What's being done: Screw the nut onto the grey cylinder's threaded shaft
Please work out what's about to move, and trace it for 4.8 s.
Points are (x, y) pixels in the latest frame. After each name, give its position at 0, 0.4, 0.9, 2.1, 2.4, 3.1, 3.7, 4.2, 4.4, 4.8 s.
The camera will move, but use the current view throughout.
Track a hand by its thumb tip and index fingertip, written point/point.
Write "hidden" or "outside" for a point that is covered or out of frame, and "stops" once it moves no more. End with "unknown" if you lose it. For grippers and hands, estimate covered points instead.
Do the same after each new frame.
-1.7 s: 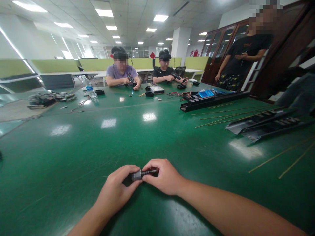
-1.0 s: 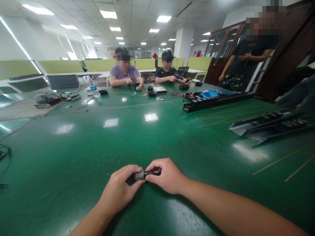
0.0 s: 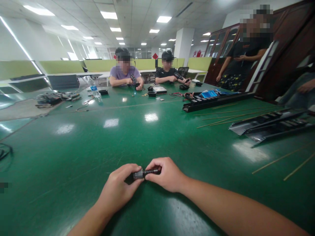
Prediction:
grey cylinder with black shaft: (139, 174) (138, 174) (138, 173) (136, 172) (136, 172) (135, 171) (134, 170) stops
left hand: (140, 177)/(140, 170) (140, 177)/(141, 170) (139, 176)/(140, 169) (138, 175)/(138, 167) (138, 176)/(138, 168) (137, 175)/(137, 167) (136, 175)/(135, 166) stops
right hand: (147, 177)/(146, 174) (147, 176)/(146, 173) (147, 175)/(146, 173) (147, 173)/(146, 171) (147, 173)/(146, 171) (147, 172)/(147, 170) (148, 171)/(148, 170) (149, 170)/(149, 169) stops

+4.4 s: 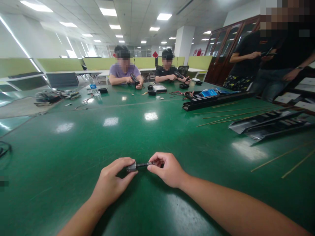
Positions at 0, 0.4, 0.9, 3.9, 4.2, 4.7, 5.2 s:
right hand: (149, 168)/(149, 167) (149, 167)/(150, 166) (150, 167)/(150, 165) (147, 185)/(142, 179) (147, 186)/(142, 180) (147, 186)/(142, 180) (146, 182)/(142, 176)

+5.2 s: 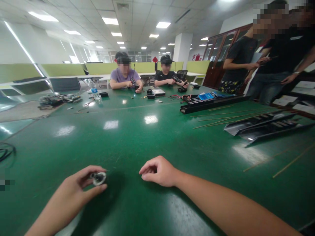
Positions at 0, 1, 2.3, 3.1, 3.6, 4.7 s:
right hand: (142, 180)/(139, 175) (145, 175)/(141, 164) (143, 173)/(140, 169) stops

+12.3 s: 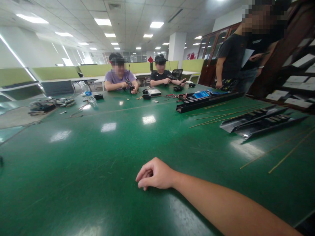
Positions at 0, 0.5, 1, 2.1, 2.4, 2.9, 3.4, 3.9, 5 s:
grey cylinder with black shaft: hidden hidden (98, 195) (133, 172) stops
right hand: (137, 190)/(136, 183) (137, 190)/(135, 184) (139, 186)/(135, 178) (144, 176)/(139, 166) (143, 175)/(138, 169) (142, 175)/(138, 171) (140, 176)/(139, 172) stops

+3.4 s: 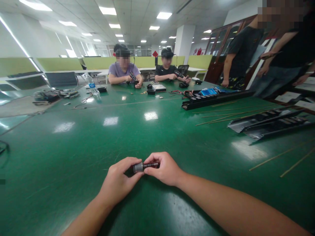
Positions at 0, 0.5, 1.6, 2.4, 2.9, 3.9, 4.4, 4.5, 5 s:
grey cylinder with black shaft: (139, 168) (139, 168) (137, 168) (136, 167) (135, 166) (133, 164) stops
left hand: (141, 171)/(141, 162) (141, 172)/(141, 163) (139, 172)/(140, 164) (139, 171)/(140, 162) (139, 170)/(139, 161) (136, 168)/(137, 158) stops

